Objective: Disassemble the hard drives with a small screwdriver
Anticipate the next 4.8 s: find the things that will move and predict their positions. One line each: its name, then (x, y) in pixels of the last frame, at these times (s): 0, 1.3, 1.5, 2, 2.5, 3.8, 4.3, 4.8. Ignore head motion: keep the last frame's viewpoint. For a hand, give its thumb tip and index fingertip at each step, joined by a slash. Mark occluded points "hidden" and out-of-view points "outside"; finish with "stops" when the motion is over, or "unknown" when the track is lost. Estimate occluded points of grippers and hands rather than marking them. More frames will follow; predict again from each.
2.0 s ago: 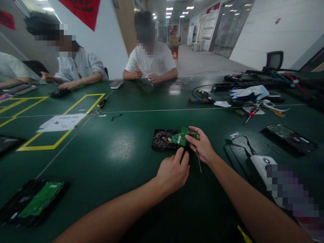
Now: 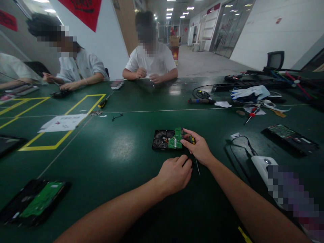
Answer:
small yellow and black screwdriver: (194, 146) (193, 146) (193, 146) (193, 146) (193, 146) (201, 173) (205, 174) (209, 163)
left hand: (191, 169)/(190, 165) (184, 163)/(179, 145) (185, 163)/(180, 146) (184, 164)/(179, 146) (184, 163)/(179, 145) (184, 163)/(181, 144) stops
right hand: (183, 140)/(183, 129) (182, 141)/(182, 131) (182, 141)/(182, 132) (183, 141)/(181, 134) (183, 141)/(181, 135) (180, 140)/(177, 136) (180, 140)/(178, 134) (182, 141)/(181, 136)

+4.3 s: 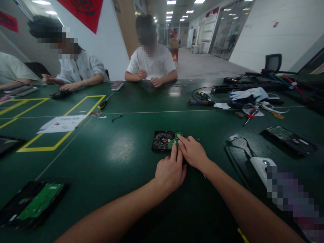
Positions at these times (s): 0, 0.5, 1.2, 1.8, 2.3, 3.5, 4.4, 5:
black hard drive: (167, 141) (167, 141) (167, 141) (168, 142) (168, 142) (174, 139) stops
green circuit board: (175, 140) (176, 140) (177, 140) (179, 141) (178, 142) (183, 145) stops
small yellow and black screwdriver: (205, 175) (208, 164) (213, 150) (202, 147) (204, 146) hidden hidden hidden
left hand: (184, 165)/(182, 145) (184, 165)/(182, 146) (184, 156)/(180, 143) (183, 153)/(180, 143) (184, 156)/(181, 145) (179, 155)/(181, 149) stops
right hand: (180, 142)/(178, 136) (182, 142)/(181, 137) (205, 141)/(205, 132) (201, 145)/(200, 139) (202, 144)/(201, 139) (201, 142)/(198, 141) (203, 143)/(202, 143) (205, 142)/(205, 143)

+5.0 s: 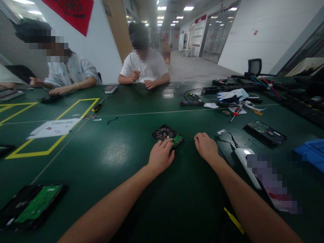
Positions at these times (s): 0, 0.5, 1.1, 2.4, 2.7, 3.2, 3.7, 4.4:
left hand: (173, 151)/(174, 145) (173, 151)/(174, 145) (173, 150)/(174, 145) (173, 151)/(174, 145) (173, 151)/(174, 145) (173, 150)/(174, 144) (168, 142)/(168, 146) (177, 151)/(178, 150)

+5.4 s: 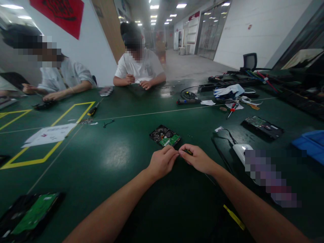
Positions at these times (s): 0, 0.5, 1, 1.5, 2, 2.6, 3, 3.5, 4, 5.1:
left hand: (176, 155)/(177, 154) (175, 153)/(175, 153) (175, 153)/(176, 154) (175, 153)/(176, 155) (176, 154)/(176, 155) (177, 155)/(177, 154) (176, 154)/(177, 154) (176, 154)/(177, 154) (173, 149)/(173, 139) (175, 149)/(163, 146)
right hand: (179, 152)/(180, 155) (180, 153)/(179, 151) (179, 153)/(177, 153) (179, 154)/(178, 154) (180, 155)/(178, 155) (181, 155)/(179, 154) (181, 153)/(178, 152) (180, 153)/(179, 152) (182, 148)/(181, 149) (184, 148)/(183, 148)

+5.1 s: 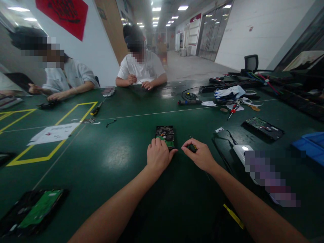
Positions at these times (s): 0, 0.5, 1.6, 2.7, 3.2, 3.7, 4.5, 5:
black hard drive: (165, 138) (165, 138) (167, 143) (185, 165) (185, 165) (185, 165) (180, 154) (184, 157)
green circuit board: (169, 144) (169, 144) (162, 147) (177, 163) (177, 164) (177, 164) (171, 155) (174, 158)
small yellow and black screwdriver: (194, 150) (194, 150) (202, 152) hidden hidden hidden (207, 135) (208, 130)
left hand: (176, 148)/(164, 145) (175, 148)/(167, 143) (165, 156)/(164, 143) (177, 180)/(181, 160) (178, 180)/(181, 160) (177, 181)/(181, 160) (173, 169)/(174, 152) (174, 176)/(178, 156)
right hand: (184, 147)/(184, 148) (184, 147)/(184, 148) (190, 142)/(189, 144) (187, 154)/(185, 155) (185, 154)/(184, 155) (185, 155)/(184, 155) (201, 135)/(202, 128) (200, 136)/(211, 121)

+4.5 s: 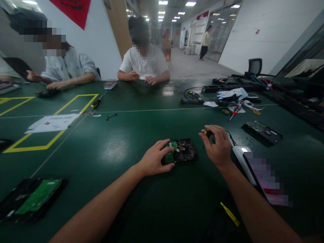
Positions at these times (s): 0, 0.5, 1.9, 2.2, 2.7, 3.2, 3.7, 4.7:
black hard drive: (180, 151) (184, 155) (184, 155) (184, 155) (184, 155) (184, 153) (175, 146) (176, 146)
green circuit board: (171, 152) (175, 155) (175, 155) (175, 155) (175, 155) (174, 154) (166, 146) (167, 146)
small yellow and black screwdriver: (210, 134) (211, 129) (196, 137) (196, 137) (196, 137) (188, 134) (179, 127) (179, 127)
left hand: (172, 166)/(174, 149) (174, 172)/(179, 153) (174, 168)/(179, 150) (173, 168)/(178, 150) (174, 168)/(179, 150) (173, 167)/(178, 150) (167, 157)/(170, 143) (167, 157)/(170, 142)
right hand: (203, 134)/(205, 126) (202, 134)/(214, 120) (194, 141)/(201, 125) (194, 140)/(201, 126) (194, 141)/(201, 125) (190, 133)/(188, 124) (181, 123)/(179, 118) (183, 123)/(180, 119)

